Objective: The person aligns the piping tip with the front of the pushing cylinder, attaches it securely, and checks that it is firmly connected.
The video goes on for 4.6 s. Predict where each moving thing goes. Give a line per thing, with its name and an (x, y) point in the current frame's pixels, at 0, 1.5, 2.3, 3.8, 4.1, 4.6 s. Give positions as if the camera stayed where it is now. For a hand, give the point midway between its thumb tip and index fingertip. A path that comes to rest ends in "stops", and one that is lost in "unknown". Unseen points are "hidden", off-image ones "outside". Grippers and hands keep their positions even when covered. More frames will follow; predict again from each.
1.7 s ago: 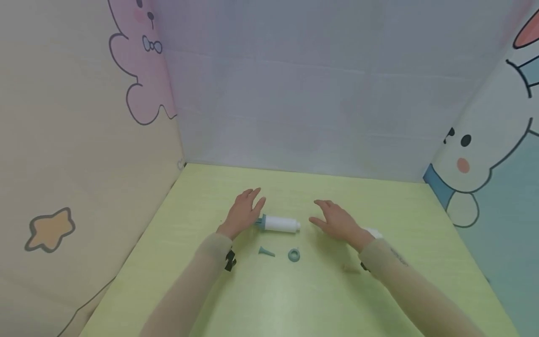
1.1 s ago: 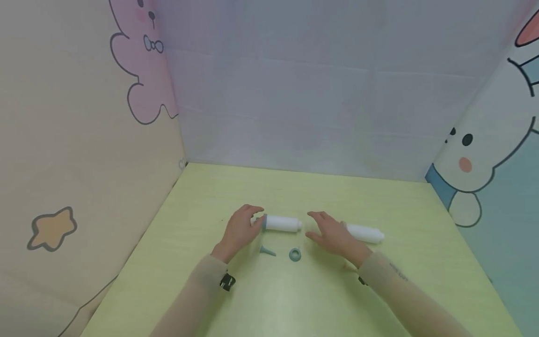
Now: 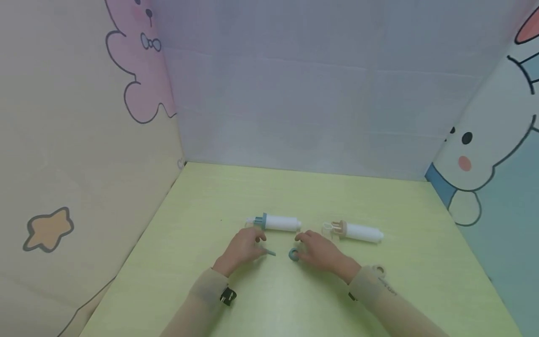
teal piping tip: (268, 252) (270, 248) (277, 246) (291, 237) stops
teal coupler ring: (294, 255) (294, 251) (296, 244) (297, 238) stops
left hand: (265, 247) (264, 250) (270, 245) (287, 238) (290, 239) (295, 240)

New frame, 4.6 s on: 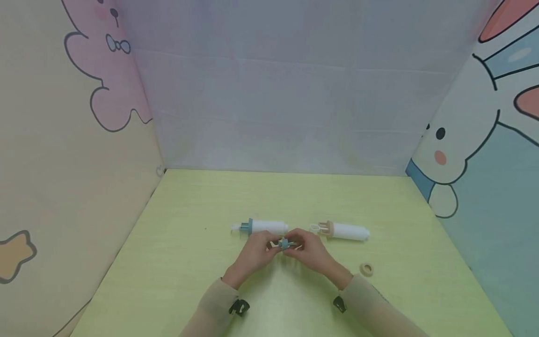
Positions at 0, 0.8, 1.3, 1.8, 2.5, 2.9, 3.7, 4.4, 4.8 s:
teal piping tip: (281, 243) (283, 242) (288, 244) (291, 244) (293, 244) (294, 245) (297, 246) stops
left hand: (283, 245) (280, 241) (280, 243) (279, 244) (283, 243) (285, 244) (279, 237) (270, 226) (271, 226)

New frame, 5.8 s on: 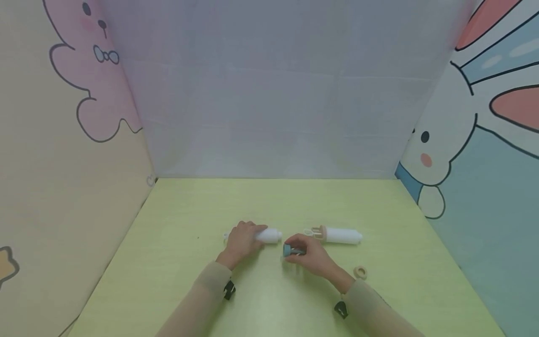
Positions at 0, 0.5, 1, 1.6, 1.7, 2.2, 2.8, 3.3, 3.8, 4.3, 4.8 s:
left hand: (264, 236) (264, 236) (266, 239) (269, 242) stops
right hand: (284, 252) (286, 249) (288, 246) (289, 245) (289, 245) (289, 244) (288, 242) (290, 238) (291, 243) stops

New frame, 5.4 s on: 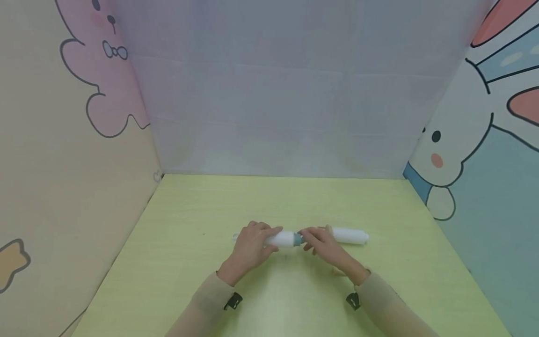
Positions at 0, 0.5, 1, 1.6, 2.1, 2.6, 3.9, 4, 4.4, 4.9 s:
white piping cylinder with teal end: (275, 239) (274, 239) (273, 237) (272, 238) (271, 239) (270, 239) (261, 234) (260, 234) (257, 232) (255, 233)
teal piping tip: (303, 240) (305, 241) (305, 240) (304, 239) (303, 240) (301, 240) (291, 235) (290, 234) (286, 233) (282, 233)
teal coupler ring: (297, 240) (297, 240) (296, 238) (295, 239) (294, 239) (292, 240) (282, 234) (281, 233) (277, 232) (274, 233)
left hand: (278, 239) (278, 239) (277, 239) (276, 238) (275, 239) (274, 240) (265, 235) (263, 234) (260, 233) (257, 233)
right hand: (298, 236) (295, 241) (298, 233) (293, 242) (292, 240) (290, 240) (280, 236) (279, 235) (275, 233) (272, 232)

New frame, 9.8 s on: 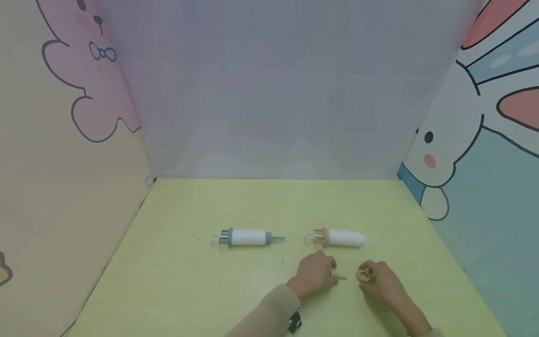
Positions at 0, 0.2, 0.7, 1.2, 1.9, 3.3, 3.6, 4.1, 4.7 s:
beige piping tip: (339, 276) (338, 277) (336, 276) (323, 271) (314, 259) (308, 258) (310, 258) (313, 258) (317, 258)
beige coupler ring: (364, 275) (363, 276) (361, 276) (355, 272) (339, 263) (314, 257) stops
left hand: (335, 275) (334, 277) (330, 277) (318, 269) (308, 258) stops
right hand: (359, 278) (358, 278) (356, 278) (353, 269) (336, 263) (309, 259) stops

